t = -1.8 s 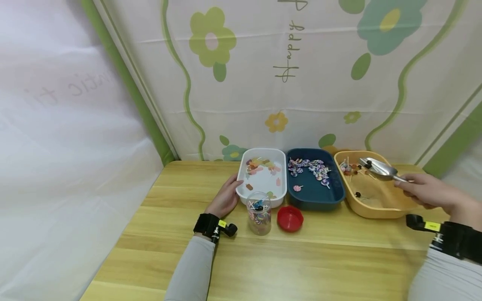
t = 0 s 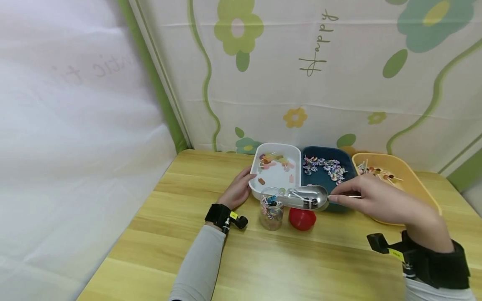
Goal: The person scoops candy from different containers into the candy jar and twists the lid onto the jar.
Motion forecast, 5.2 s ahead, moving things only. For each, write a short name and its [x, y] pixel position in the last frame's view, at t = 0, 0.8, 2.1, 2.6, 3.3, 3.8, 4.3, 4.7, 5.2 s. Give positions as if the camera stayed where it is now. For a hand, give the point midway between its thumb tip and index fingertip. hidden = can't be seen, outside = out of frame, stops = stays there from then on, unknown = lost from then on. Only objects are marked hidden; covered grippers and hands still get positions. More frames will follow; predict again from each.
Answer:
metal scoop: [309, 197] [310, 194] hidden hidden [391, 172] [405, 163] [409, 155] [390, 159] [328, 181]

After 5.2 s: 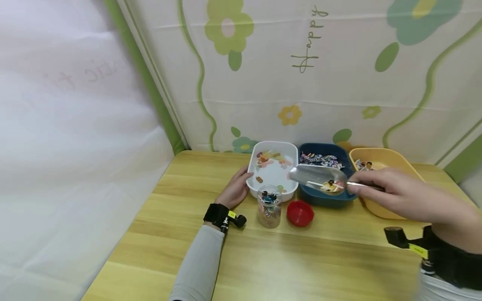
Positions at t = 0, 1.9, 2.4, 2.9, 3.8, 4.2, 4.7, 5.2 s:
metal scoop: [321, 178] [394, 177] hidden hidden [371, 170] [376, 170] [374, 173] [373, 175]
right hand: [355, 193] [424, 185] unknown

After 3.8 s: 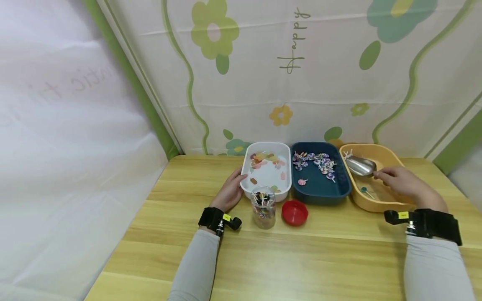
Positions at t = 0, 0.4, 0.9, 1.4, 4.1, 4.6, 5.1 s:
right hand: [380, 175] [390, 173] unknown

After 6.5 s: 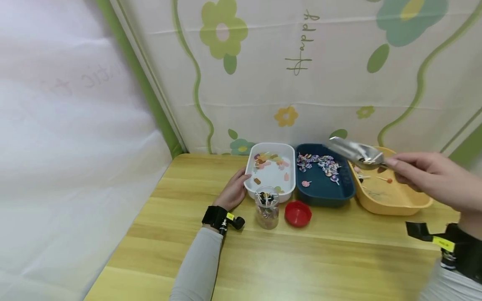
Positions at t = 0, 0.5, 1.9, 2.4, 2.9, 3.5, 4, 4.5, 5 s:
metal scoop: [360, 154] [289, 190] [303, 186] [328, 213] [330, 218] [329, 225] stops
red jar lid: [297, 214] [297, 214] [297, 214] [297, 214] [297, 214] [297, 214] [295, 214] [293, 216] [306, 196]
left hand: [251, 170] [251, 170] [251, 169] [251, 169] [250, 169] [244, 168] [242, 176] [265, 201] [268, 199]
right hand: [389, 168] [322, 194] [340, 194] [365, 217] [363, 218] [355, 216] [298, 215] [292, 219] [300, 200]

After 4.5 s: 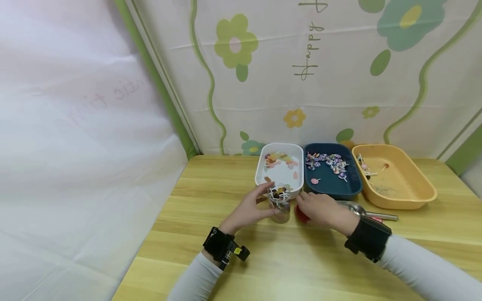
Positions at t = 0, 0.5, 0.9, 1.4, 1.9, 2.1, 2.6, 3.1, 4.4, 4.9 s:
red jar lid: [303, 212] [314, 191] [295, 178] [281, 180] [278, 192] [279, 193] [280, 198] [283, 198] [285, 203] [286, 204]
clear candy jar: [280, 205] [280, 205] [280, 205] [280, 204] [280, 207] [280, 208] [282, 212] [284, 214] [286, 219] [287, 220]
left hand: [277, 197] [280, 195] [276, 194] [278, 196] [281, 202] [282, 202] [285, 204] [286, 205] [292, 206] [293, 209]
right hand: [302, 214] [309, 195] [290, 175] [277, 183] [273, 195] [272, 194] [277, 201] [275, 200] [281, 206] [282, 208]

